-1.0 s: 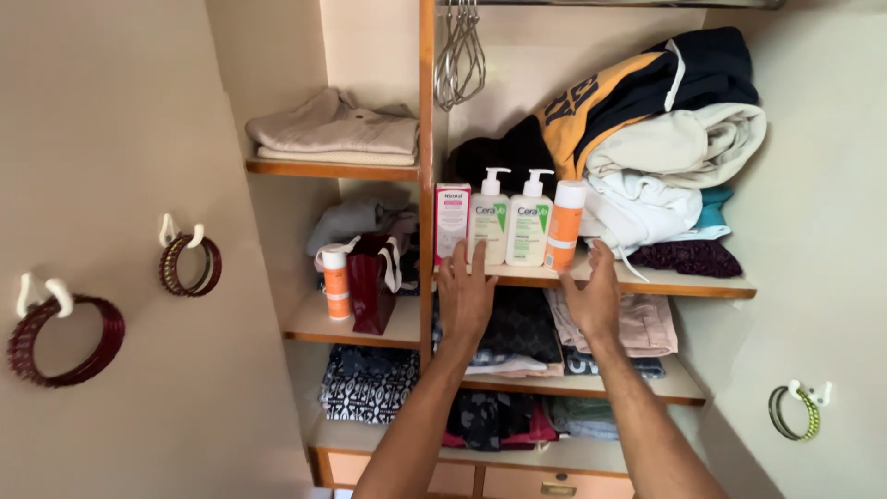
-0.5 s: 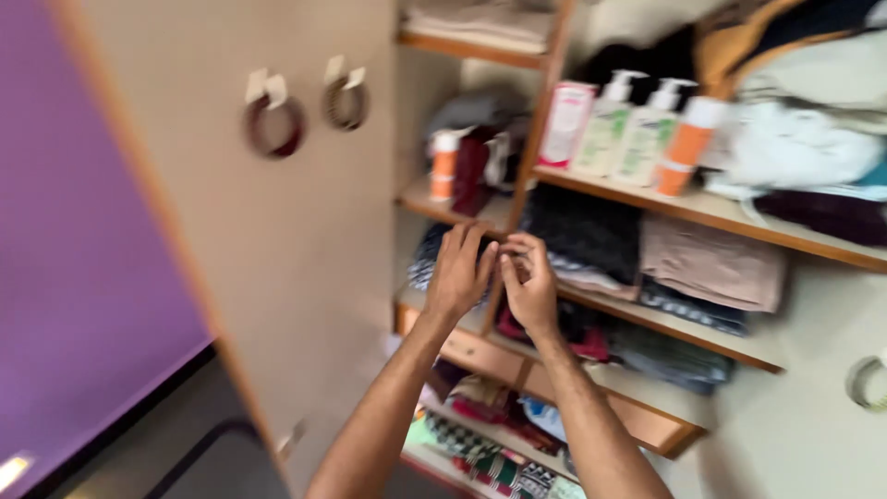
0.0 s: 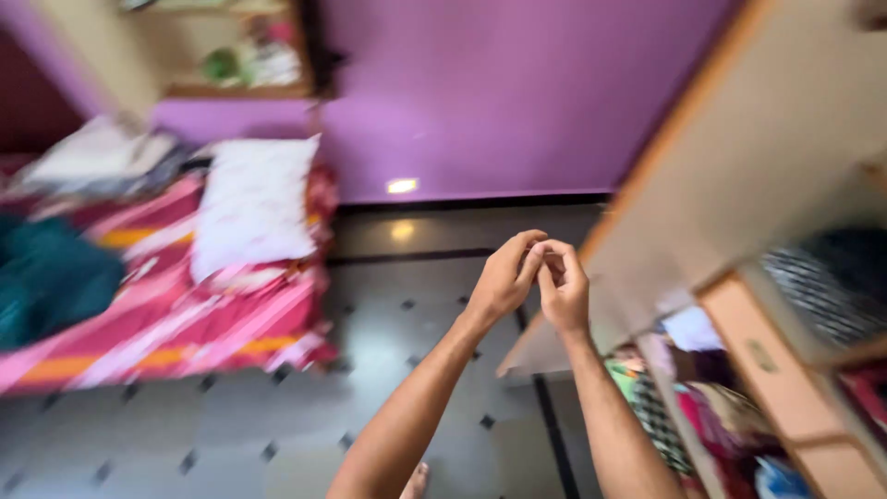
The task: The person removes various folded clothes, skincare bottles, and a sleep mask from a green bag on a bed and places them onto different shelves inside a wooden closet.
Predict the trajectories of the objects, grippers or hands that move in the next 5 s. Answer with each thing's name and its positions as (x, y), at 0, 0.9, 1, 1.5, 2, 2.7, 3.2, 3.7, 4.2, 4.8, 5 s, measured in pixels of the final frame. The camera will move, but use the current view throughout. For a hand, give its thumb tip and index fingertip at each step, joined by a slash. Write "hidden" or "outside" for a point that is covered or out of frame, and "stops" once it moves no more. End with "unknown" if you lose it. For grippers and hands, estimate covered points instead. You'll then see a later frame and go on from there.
teal duffel bag: (49, 281) (49, 281) (49, 281) (49, 281) (49, 281) (28, 279) (30, 278) (17, 266) (75, 308) outside outside
dark red bottle with red cap: hidden hidden hidden hidden hidden hidden (58, 283) (58, 283) (86, 295) outside outside
left hand: (540, 249)/(541, 235) outside outside outside outside outside outside outside (93, 295)/(100, 298) outside outside
right hand: (541, 261)/(542, 248) outside outside outside outside outside outside/(19, 251) outside/(9, 232) outside/(4, 258) outside outside

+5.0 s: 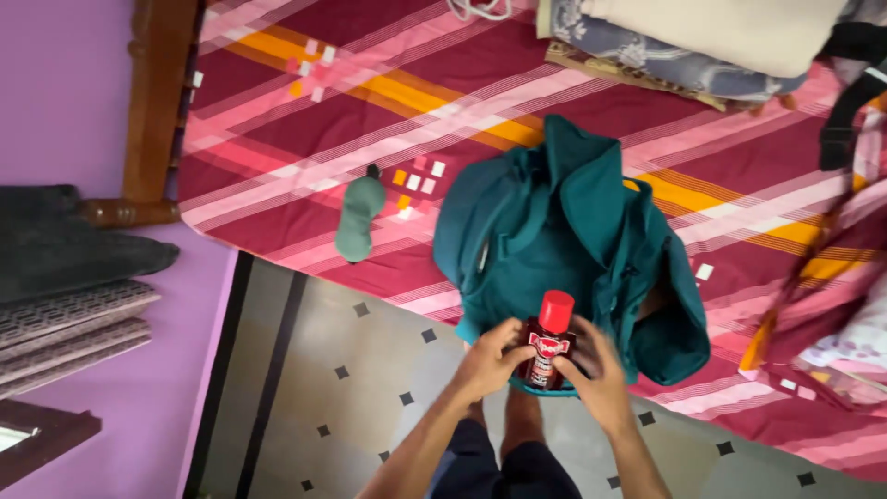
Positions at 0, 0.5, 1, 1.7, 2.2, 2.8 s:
dark red bottle with red cap: (549, 342) (517, 333) (550, 357) outside outside outside
green sleep mask: (359, 218) (359, 211) (361, 207) outside outside outside
left hand: (530, 346)/(524, 331) (371, 235)/(333, 228) (369, 228)/(360, 214) outside outside outside
right hand: (564, 352)/(583, 321) (510, 351)/(521, 321) (536, 376)/(553, 346) outside outside outside

